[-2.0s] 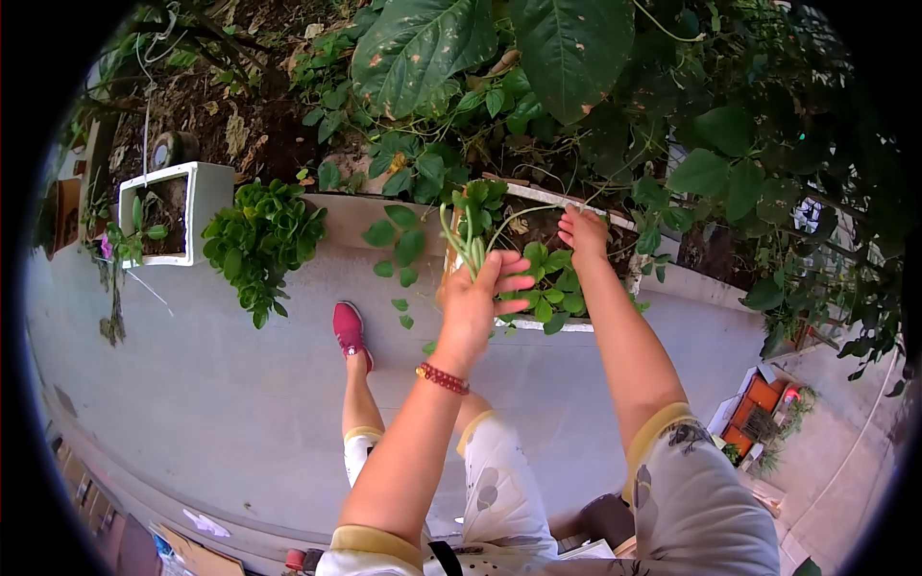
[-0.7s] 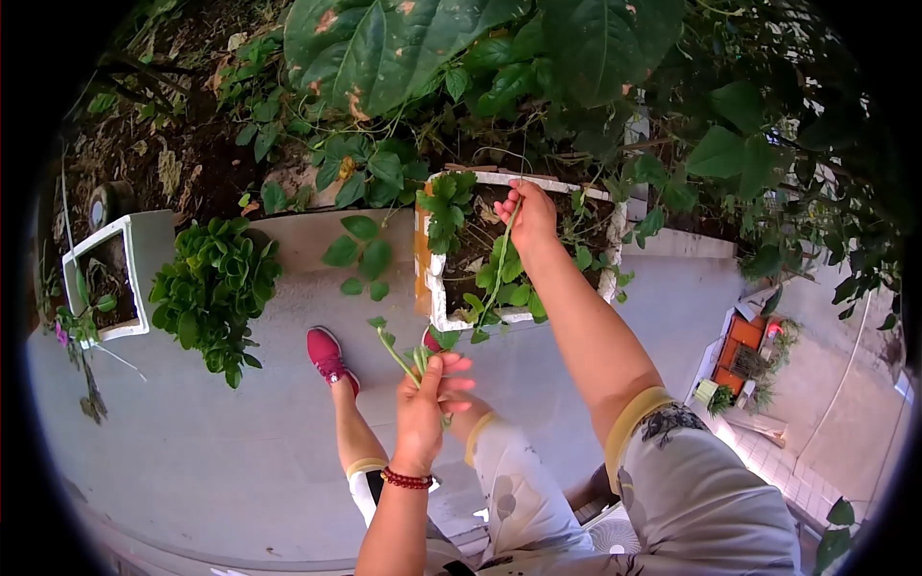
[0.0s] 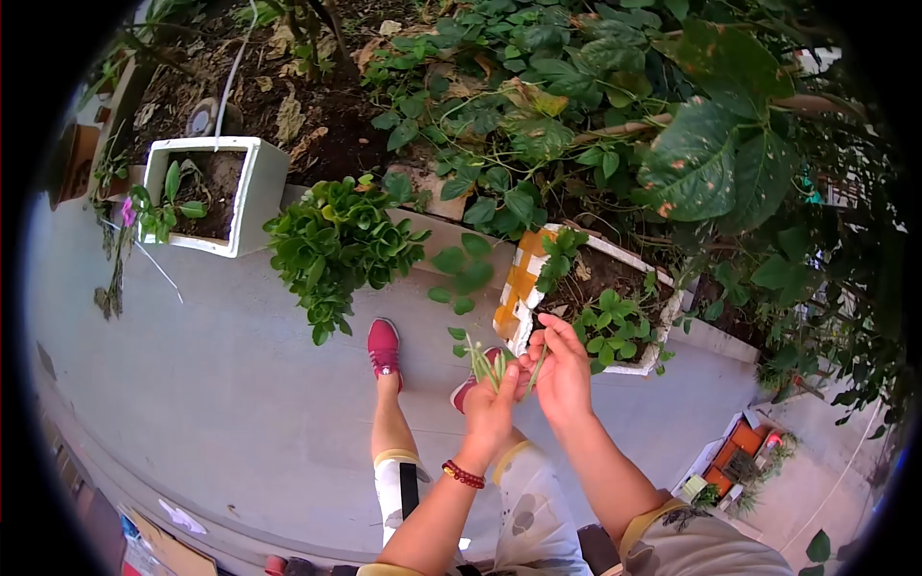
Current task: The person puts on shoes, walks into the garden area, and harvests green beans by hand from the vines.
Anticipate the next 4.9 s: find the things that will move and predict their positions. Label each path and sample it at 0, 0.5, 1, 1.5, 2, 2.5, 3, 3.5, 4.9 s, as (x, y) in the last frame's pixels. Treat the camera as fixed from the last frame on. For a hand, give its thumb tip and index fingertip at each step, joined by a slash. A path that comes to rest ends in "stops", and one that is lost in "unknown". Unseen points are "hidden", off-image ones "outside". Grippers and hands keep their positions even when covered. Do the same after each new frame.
bunch of long green beans: (493, 372) (443, 420) (371, 468) (405, 432) (407, 434) (389, 468) (383, 466) (421, 500) (357, 530)
long green bean: (537, 367) (472, 394) hidden hidden hidden hidden hidden hidden hidden
curved pair of green beans: hidden hidden hidden (505, 86) (481, 197) (640, 295) (604, 298) (567, 269) (567, 269)
left hand: (511, 367)/(523, 372) (458, 427)/(475, 440) (380, 460)/(400, 469) (411, 427)/(429, 431) (418, 427)/(438, 437) (410, 466)/(431, 477) (403, 461)/(423, 469) (448, 498)/(466, 515) (379, 547)/(391, 517)
right hand: (551, 330)/(543, 319) (497, 332)/(491, 322) (452, 146)/(440, 152) (534, 71)/(536, 75) (520, 152)/(501, 163) (621, 317)/(612, 330) (594, 328)/(601, 336) (516, 371)/(505, 354) unknown

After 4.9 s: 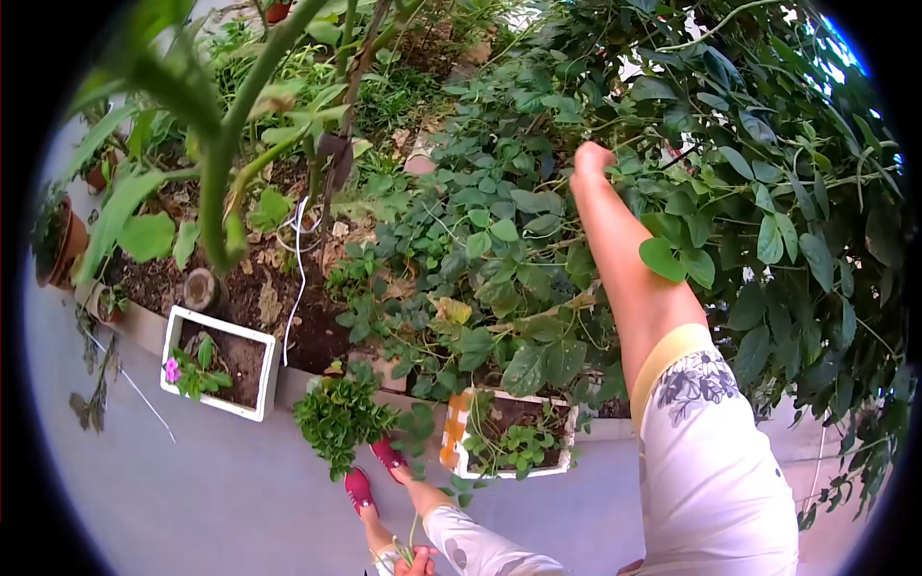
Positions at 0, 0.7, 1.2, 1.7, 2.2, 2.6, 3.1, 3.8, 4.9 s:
bunch of long green beans: (409, 554) (416, 501) (408, 513) (403, 516) (393, 542) (385, 548) (388, 559) outside outside
long green bean: hidden (610, 153) (607, 193) (589, 257) (612, 300) (613, 311) (633, 285) (552, 363) outside
left hand: (425, 554)/(423, 547) (423, 512)/(408, 489) (422, 518)/(419, 497) (423, 511)/(437, 514) (409, 536)/(420, 539) (402, 542)/(412, 546) (403, 554)/(417, 556) (398, 568)/(417, 568) outside
right hand: (579, 169)/(587, 162) (648, 132)/(644, 130) (656, 170)/(652, 173) (709, 254)/(686, 228) (703, 251)/(689, 237) (700, 254)/(689, 241) (690, 228)/(683, 223) (578, 317)/(567, 298) outside

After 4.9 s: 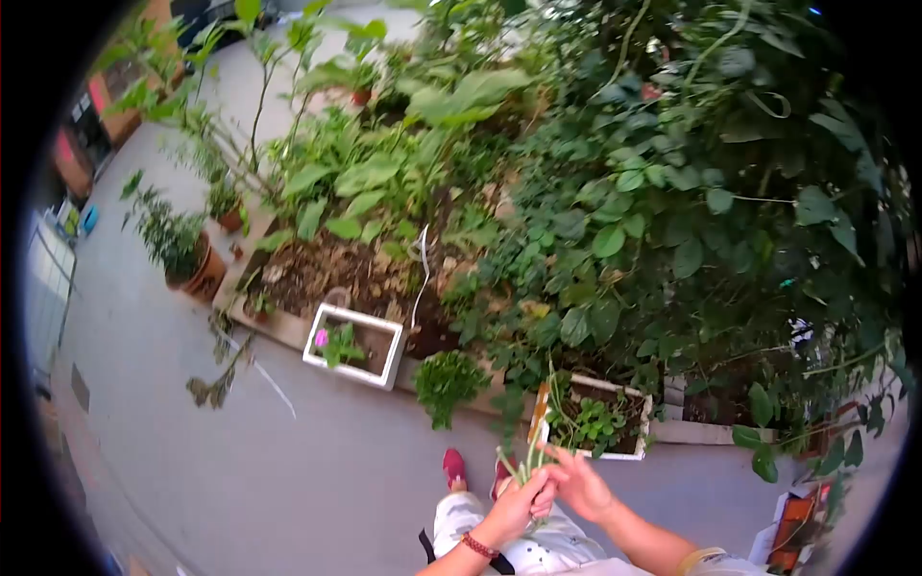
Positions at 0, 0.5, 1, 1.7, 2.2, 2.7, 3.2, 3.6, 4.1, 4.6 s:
bunch of long green beans: (524, 475) (617, 511) (603, 471) (531, 372) (543, 332) (533, 367) (509, 320) (481, 298) (478, 261) (476, 242)
long wavy green bean: (713, 50) (713, 50) (713, 50) (713, 50) (713, 50) (713, 50) (713, 50) (774, 79) (826, 84) (824, 89)
left hand: (543, 470)/(563, 479) (631, 493)/(644, 496) (618, 454)/(629, 472) (553, 321)/(567, 340) (560, 311)/(573, 340) (558, 370)/(557, 395) (528, 326)/(539, 342) (500, 307)/(504, 317) (490, 269)/(488, 278) (489, 255)/(484, 263)
right hand: (573, 456)/(540, 448) (611, 543)/(599, 548) (578, 540)/(571, 545) (556, 541)/(562, 523) (628, 528)/(620, 525) (851, 337)/(843, 335) outside outside unknown

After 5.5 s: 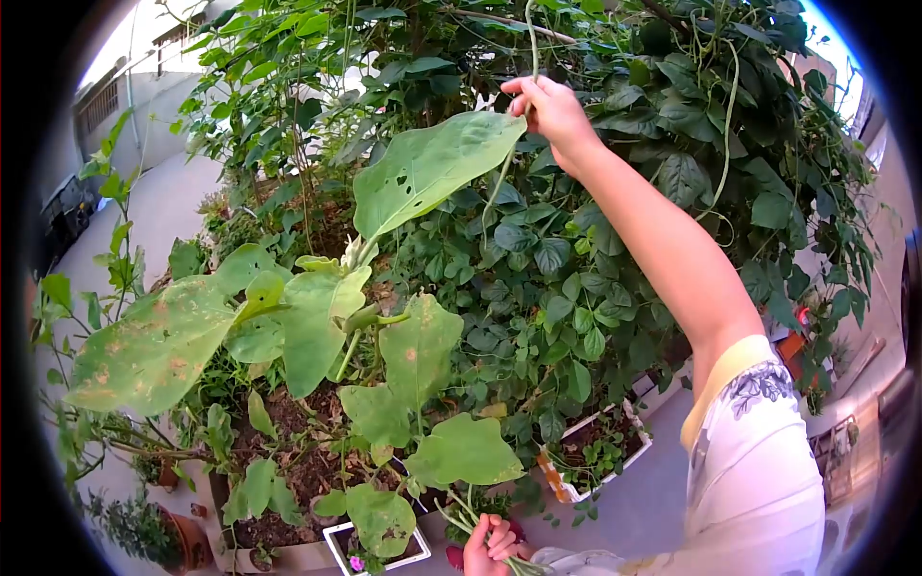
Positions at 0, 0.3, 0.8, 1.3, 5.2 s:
bunch of long green beans: (478, 530) (492, 522) (475, 435) (434, 408) (352, 332)
long slender green bean: (519, 130) (618, 237) (614, 278) hidden (555, 196)
left hand: (483, 519)/(495, 523) (499, 511)/(511, 516) (501, 443)/(510, 439) (452, 410)/(458, 401) (387, 347)/(395, 346)
right hand: (525, 82)/(510, 92) (615, 175)/(595, 184) (609, 261)/(599, 247) (601, 366)/(594, 356) (456, 84)/(460, 92)

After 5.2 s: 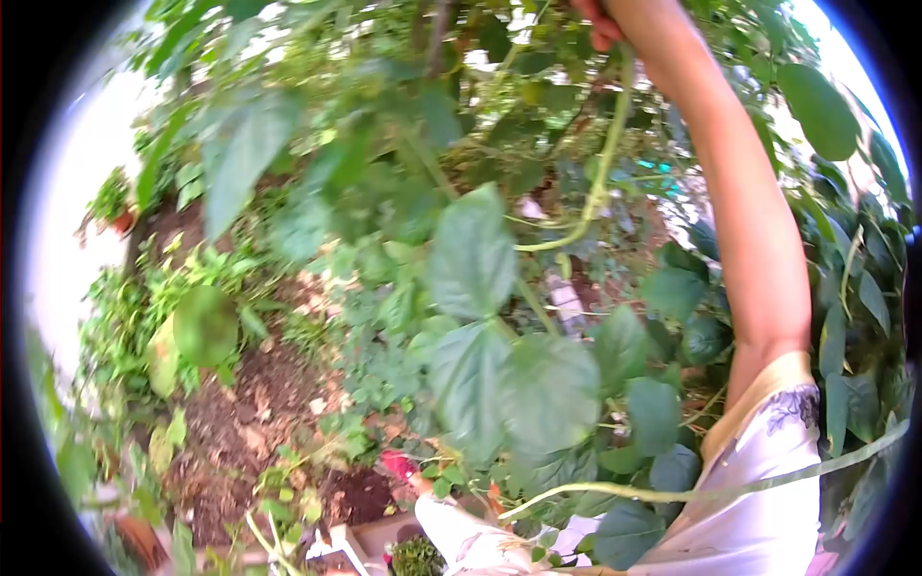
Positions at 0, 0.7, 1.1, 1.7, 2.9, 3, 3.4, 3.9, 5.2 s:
bunch of long green beans: (274, 547) outside outside outside (312, 541) (314, 538) (299, 543) outside outside
thick pale green bean: (602, 173) (357, 543) outside hidden hidden hidden hidden hidden hidden
thin green bean: hidden (141, 419) (141, 419) (141, 419) outside outside outside outside hidden
left hand: outside/(345, 572) outside/(265, 557) outside outside (326, 540)/(346, 532) (332, 542)/(355, 533) (336, 555)/(355, 544) outside outside
right hand: outside outside (187, 473)/(211, 475) (313, 248)/(306, 256) (311, 440)/(281, 433) (312, 445)/(283, 438) (300, 445)/(277, 452) (291, 457)/(267, 458) (389, 31)/outside

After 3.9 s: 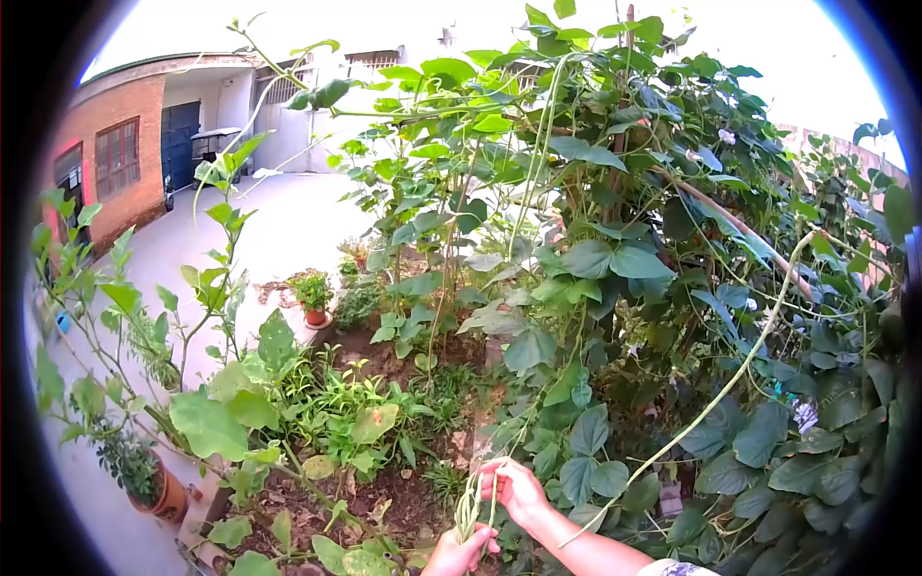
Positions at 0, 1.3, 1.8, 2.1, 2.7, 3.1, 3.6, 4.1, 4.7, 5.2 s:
bunch of long green beans: (467, 518) (356, 529) (348, 524) (349, 529) (365, 526) (361, 514) (343, 491) (379, 415) (409, 306) (428, 277)
left hand: (490, 528)/(497, 538) (372, 526)/(383, 531) (366, 524)/(373, 525) (361, 529)/(370, 533) (367, 521)/(376, 525) (364, 507)/(374, 511) (360, 495)/(367, 499) (386, 413)/(386, 420) (413, 305)/(412, 311) (434, 279)/(433, 284)
right hand: (501, 470)/(487, 467) (583, 311)/(562, 287) (632, 290)/(622, 271) (633, 281)/(619, 269) (609, 295)/(602, 287) (622, 275)/(601, 266) (631, 285)/(616, 271) (506, 243)/(504, 240) (548, 204)/(544, 196) (499, 236)/(496, 231)

